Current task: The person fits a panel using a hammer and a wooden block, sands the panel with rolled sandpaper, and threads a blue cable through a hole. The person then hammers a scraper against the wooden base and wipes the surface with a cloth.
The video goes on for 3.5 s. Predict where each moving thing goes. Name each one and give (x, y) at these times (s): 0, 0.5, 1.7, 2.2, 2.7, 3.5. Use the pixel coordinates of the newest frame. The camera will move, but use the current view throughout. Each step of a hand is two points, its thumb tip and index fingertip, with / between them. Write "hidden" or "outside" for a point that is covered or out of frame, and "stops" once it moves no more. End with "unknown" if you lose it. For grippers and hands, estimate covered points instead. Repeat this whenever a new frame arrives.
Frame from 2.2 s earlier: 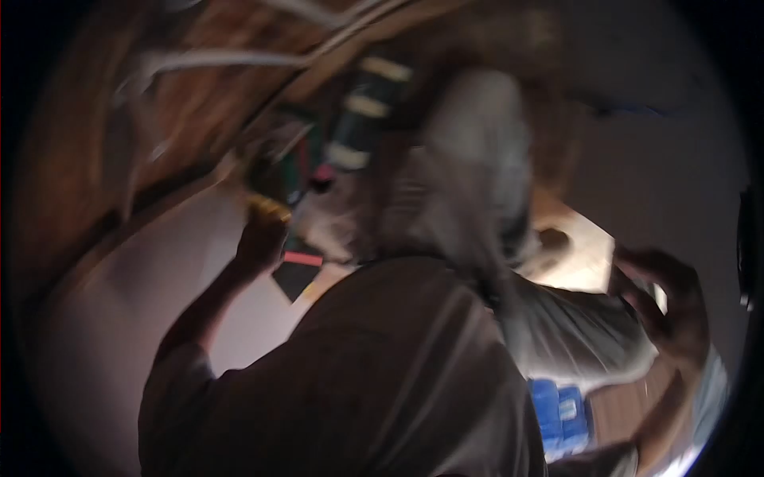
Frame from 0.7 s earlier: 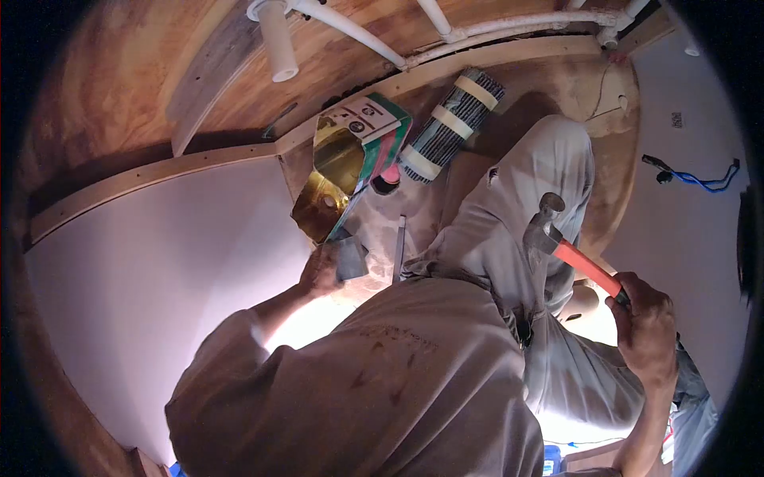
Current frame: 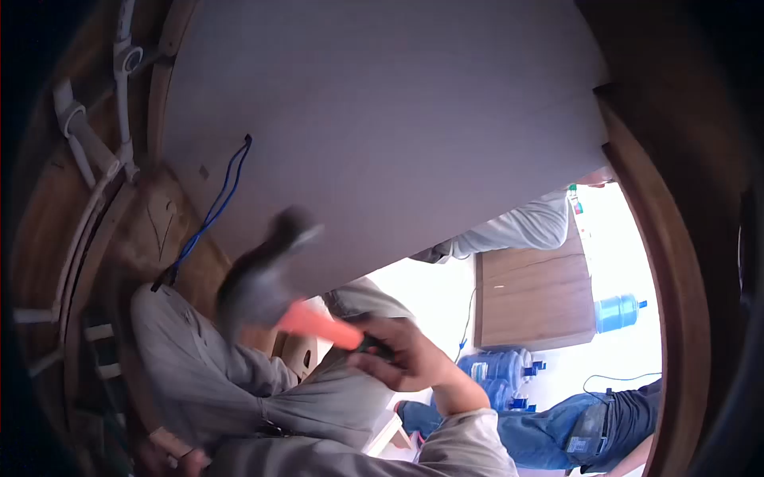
claw hammer with orange handle: (308, 320) (497, 228) (386, 29) outside (448, 205) (440, 318)
dark-faced wooden block: (227, 452) (481, 10) hidden (206, 149) (206, 149) (267, 338)
left hand: (190, 459)/(172, 432) (420, 30)/outside unknown
right hand: (351, 359)/(338, 334) (452, 275)/(462, 240) (371, 136)/(396, 65) (354, 80)/(375, 18) (390, 305)/(387, 241) (417, 367)/(415, 336)

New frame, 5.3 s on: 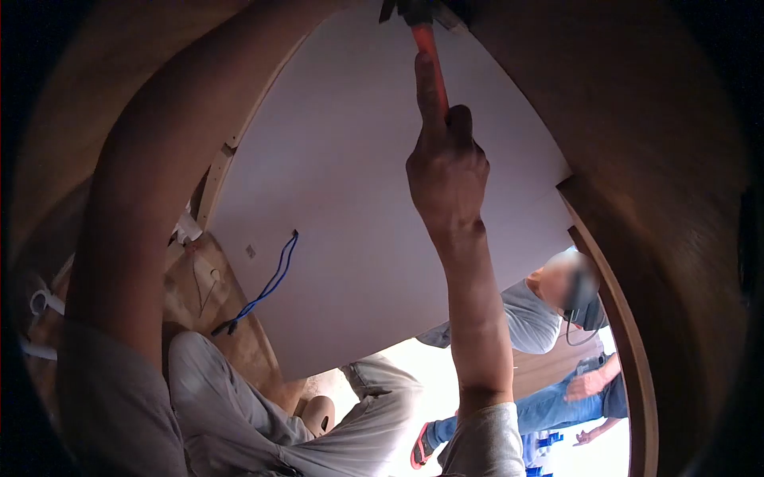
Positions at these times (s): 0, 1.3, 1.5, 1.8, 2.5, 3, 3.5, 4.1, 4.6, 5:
claw hammer with orange handle: (427, 50) (500, 85) (513, 106) (523, 126) (537, 152) (550, 182) (526, 262) (521, 349) (534, 324) (542, 305)
dark-faced wooden block: (444, 16) (462, 29) (477, 39) (492, 52) (509, 72) (527, 95) (537, 133) (530, 179) (552, 206) (571, 213)
left hand: outside outside outside/(467, 5) (472, 10)/(486, 26) (486, 30)/(506, 48) (503, 47)/(521, 71) (519, 68)/(520, 86) (518, 118)/(507, 128) (536, 154)/(530, 159) (564, 161)/(567, 163)
right hand: (446, 122)/(431, 58) (483, 162)/(500, 106) (493, 173)/(512, 125) (501, 191)/(524, 147) (508, 211)/(538, 170) (515, 227)/(548, 192) (497, 301)/(528, 275) (485, 370)/(513, 354) (506, 342)/(535, 325) (513, 327)/(549, 310)

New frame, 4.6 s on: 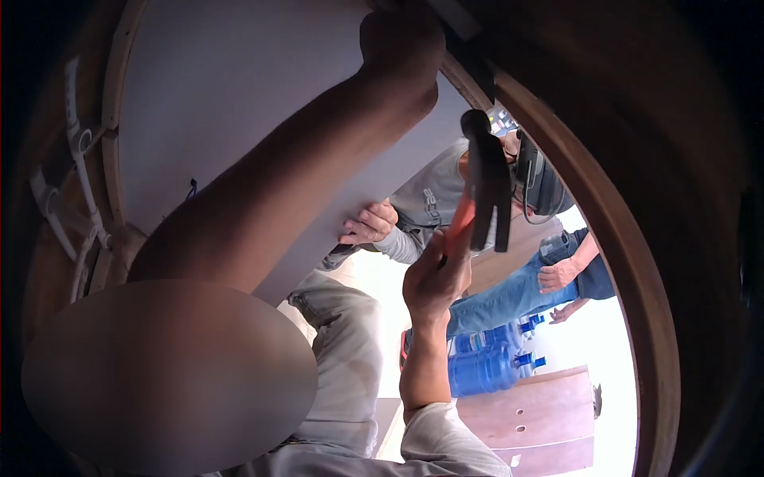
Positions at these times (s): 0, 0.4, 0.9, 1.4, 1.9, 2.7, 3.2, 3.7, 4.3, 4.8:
claw hammer with orange handle: (469, 205) (475, 180) (502, 171) (468, 166) (457, 135) (473, 142) (445, 156) (472, 140) (438, 87) (473, 75)
dark-faced wooden block: (464, 67) (490, 70) (494, 71) (466, 61) (453, 57) (451, 52) (440, 58) (452, 41) (447, 6) outside
left hand: (421, 3)/(419, 14) (459, 1)/(467, 8) (480, 10)/(477, 8) (453, 20)/(440, 8) (454, 39)/(423, 22) (448, 29)/(426, 19) (431, 31)/(412, 21) (453, 30)/(432, 17) outside outside
right hand: (441, 234)/(470, 207) (444, 213)/(484, 185) (459, 199)/(506, 178) (428, 190)/(473, 160) (429, 169)/(464, 140) (428, 166)/(480, 144) (412, 185)/(451, 155) (430, 167)/(470, 149) (407, 133)/(447, 100) (425, 112)/(472, 82)

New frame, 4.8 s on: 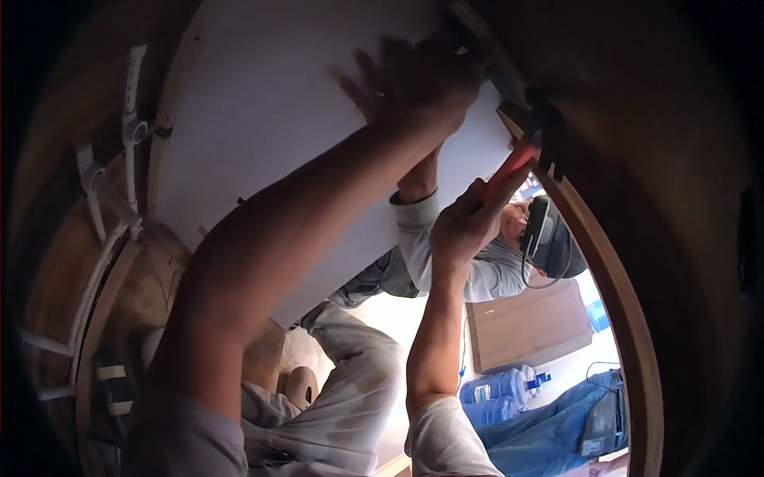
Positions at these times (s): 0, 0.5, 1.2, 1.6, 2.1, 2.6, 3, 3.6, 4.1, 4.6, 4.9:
claw hammer with orange handle: (524, 153) (520, 144) (504, 113) (494, 118) (505, 164) (508, 186) (512, 197) (521, 215) (523, 205) (514, 196) (532, 199)
dark-faced wooden block: (489, 57) (477, 44) (448, 23) (423, 35) (321, 39) hidden hidden hidden hidden hidden hidden
left hand: (473, 49)/(462, 25) (455, 31)/(443, 10) outside outside outside (427, 18)/outside (436, 46)/(443, 23) (428, 35)/(440, 19) (424, 37)/(430, 23) (408, 15)/outside outside
right hand: (477, 181)/(523, 160) (476, 176)/(525, 156) (461, 158)/(509, 128) (461, 164)/(504, 133) (466, 204)/(513, 180) (470, 220)/(512, 201) (475, 227)/(517, 211) (482, 243)/(523, 229) (487, 231)/(531, 217) (475, 227)/(519, 209) (491, 230)/(538, 212)

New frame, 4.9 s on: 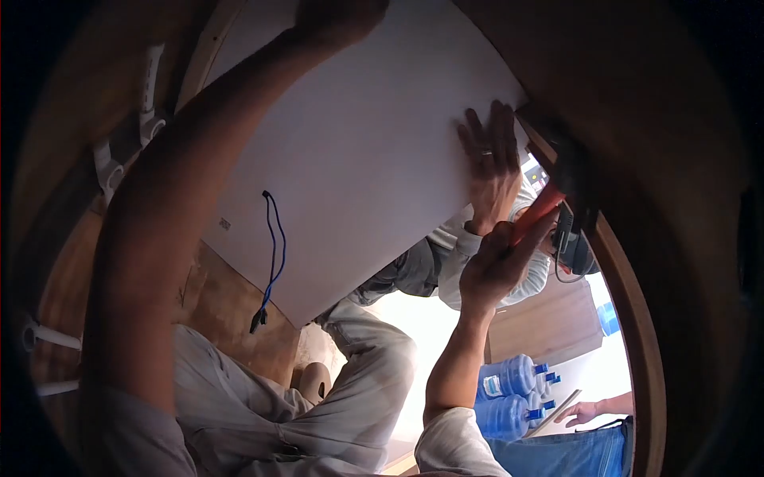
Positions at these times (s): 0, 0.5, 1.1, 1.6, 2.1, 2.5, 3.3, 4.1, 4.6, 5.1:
claw hammer with orange handle: (547, 200) (491, 97) (480, 66) (508, 109) (522, 136) (527, 141) (527, 166) hidden hidden (407, 8)
dark-faced wooden block: hidden (455, 14) (442, 38) (466, 61) (490, 88) (497, 105) (456, 58) hidden hidden outside
left hand: outside (437, 15)/(439, 5) (427, 60)/(442, 41) (441, 86)/(449, 72) (465, 116)/(468, 101) (476, 136)/(485, 119) (425, 92)/(421, 84) outside outside (382, 28)/(392, 19)
right hand: (507, 230)/(552, 213) (469, 145)/(502, 103) (470, 134)/(492, 81) (488, 156)/(517, 115) (493, 181)/(530, 142) (492, 186)/(528, 149) (487, 203)/(517, 173) (293, 6)/outside (334, 21)/outside (423, 88)/(428, 23)

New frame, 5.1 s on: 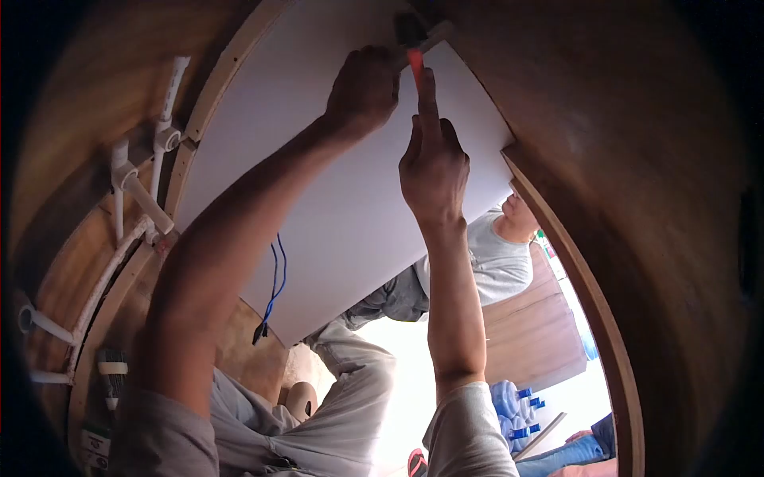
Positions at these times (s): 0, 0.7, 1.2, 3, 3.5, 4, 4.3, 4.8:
claw hammer with orange handle: (415, 62) (479, 132) (503, 177) hidden (494, 293) (506, 270) (512, 255) (513, 257)
dark-faced wooden block: (424, 41) (448, 94) (477, 133) hidden (511, 203) stops
left hand: (390, 74)/(399, 66) (426, 113)/(427, 110) (452, 155)/(453, 148) unknown
right hand: (422, 132)/(432, 79) (468, 183)/(491, 147) (482, 213)/(510, 187) unknown

